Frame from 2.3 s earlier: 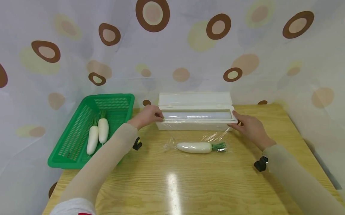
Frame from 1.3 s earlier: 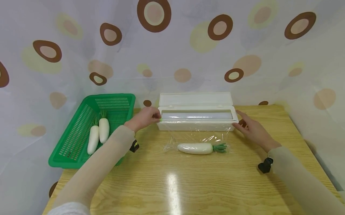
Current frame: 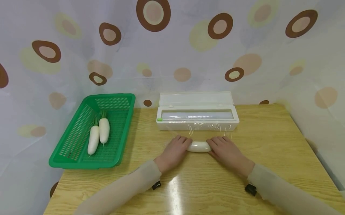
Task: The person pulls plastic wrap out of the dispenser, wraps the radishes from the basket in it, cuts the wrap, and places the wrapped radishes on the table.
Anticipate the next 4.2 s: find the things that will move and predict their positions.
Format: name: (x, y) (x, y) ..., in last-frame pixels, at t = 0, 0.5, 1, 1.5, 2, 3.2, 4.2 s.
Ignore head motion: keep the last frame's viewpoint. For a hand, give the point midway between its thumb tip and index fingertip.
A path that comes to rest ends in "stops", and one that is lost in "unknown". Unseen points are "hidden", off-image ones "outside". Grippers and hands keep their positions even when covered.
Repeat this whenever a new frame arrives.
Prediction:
white radish with green top: (200, 146) (200, 148) (200, 156) (200, 158) (200, 157) (199, 152) (198, 147)
sheet of clear plastic wrap: (199, 136) (199, 138) (198, 146) (199, 150) (199, 151) (198, 148) (197, 146)
left hand: (193, 143) (192, 143) (192, 153) (191, 155) (190, 156) (189, 152) (190, 145)
right hand: (210, 144) (210, 147) (210, 153) (211, 156) (211, 155) (211, 151) (211, 145)

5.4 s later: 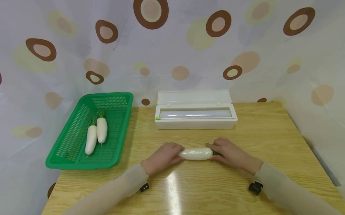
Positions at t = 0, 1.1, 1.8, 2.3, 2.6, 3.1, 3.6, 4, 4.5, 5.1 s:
white radish with green top: (198, 154) (198, 155) (198, 149) (197, 149) (197, 147) (197, 148) (197, 147) (198, 150) (198, 152) (196, 148)
left hand: (188, 153) (188, 153) (186, 148) (186, 146) (182, 147) (181, 148) (186, 146) (186, 149) (188, 152) (184, 148)

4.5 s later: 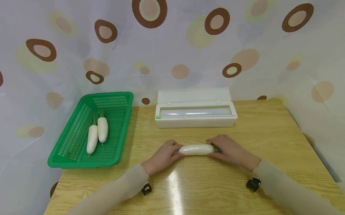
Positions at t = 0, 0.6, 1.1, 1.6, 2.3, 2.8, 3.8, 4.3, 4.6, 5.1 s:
left hand: (188, 150) (184, 147) (182, 144) (182, 138) (188, 140) (191, 142) stops
right hand: (210, 147) (209, 143) (209, 143) (210, 143) (210, 143) (209, 143) (209, 142) (209, 142) (209, 141) (221, 144)

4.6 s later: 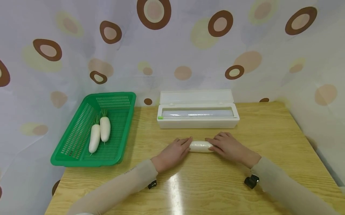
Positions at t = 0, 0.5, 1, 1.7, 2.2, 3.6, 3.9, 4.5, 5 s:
white radish with green top: (201, 146) (201, 147) (199, 146) (200, 146) (201, 146) (200, 154) (201, 155) (201, 158) (201, 157)
sheet of clear plastic wrap: (201, 146) (201, 146) (200, 145) (201, 146) (202, 146) (200, 154) (201, 155) (201, 158) (201, 157)
left hand: (194, 142) (192, 142) (189, 142) (190, 142) (191, 143) (193, 156) (193, 154) (192, 159) (191, 158)
right hand: (211, 143) (223, 145) (226, 144) (226, 143) (227, 143) (213, 151) (213, 151) (211, 155) (212, 154)

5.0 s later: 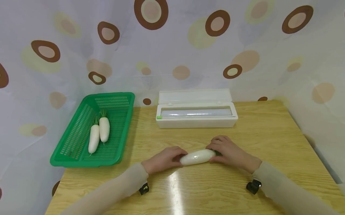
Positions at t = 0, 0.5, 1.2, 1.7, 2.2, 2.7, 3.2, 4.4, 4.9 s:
white radish with green top: (200, 156) (205, 160) (212, 166) (211, 166) (243, 147) (277, 124) (280, 122) (279, 122) (277, 120)
sheet of clear plastic wrap: (200, 156) (205, 160) (212, 166) (211, 166) (243, 147) (277, 124) (280, 122) (279, 122) (277, 120)
left hand: (190, 157) (197, 167) (198, 165) (190, 159) (189, 157) (187, 157) (185, 156) (186, 156) (179, 134)
right hand: (210, 153) (213, 151) (209, 154) (212, 156) (242, 136) (279, 117) (282, 115) (282, 112) (263, 113)

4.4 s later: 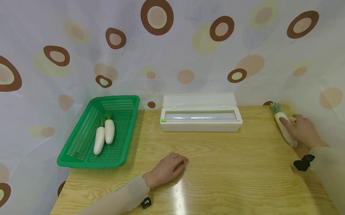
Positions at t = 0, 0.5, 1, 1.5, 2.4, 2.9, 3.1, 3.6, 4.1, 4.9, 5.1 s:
left hand: (190, 160) (183, 137) (176, 118) (174, 119) (175, 117) (175, 114) stops
right hand: (288, 117) (268, 118) (237, 120) (235, 121) (234, 119) (238, 113) (234, 116) (235, 116) (232, 117) stops

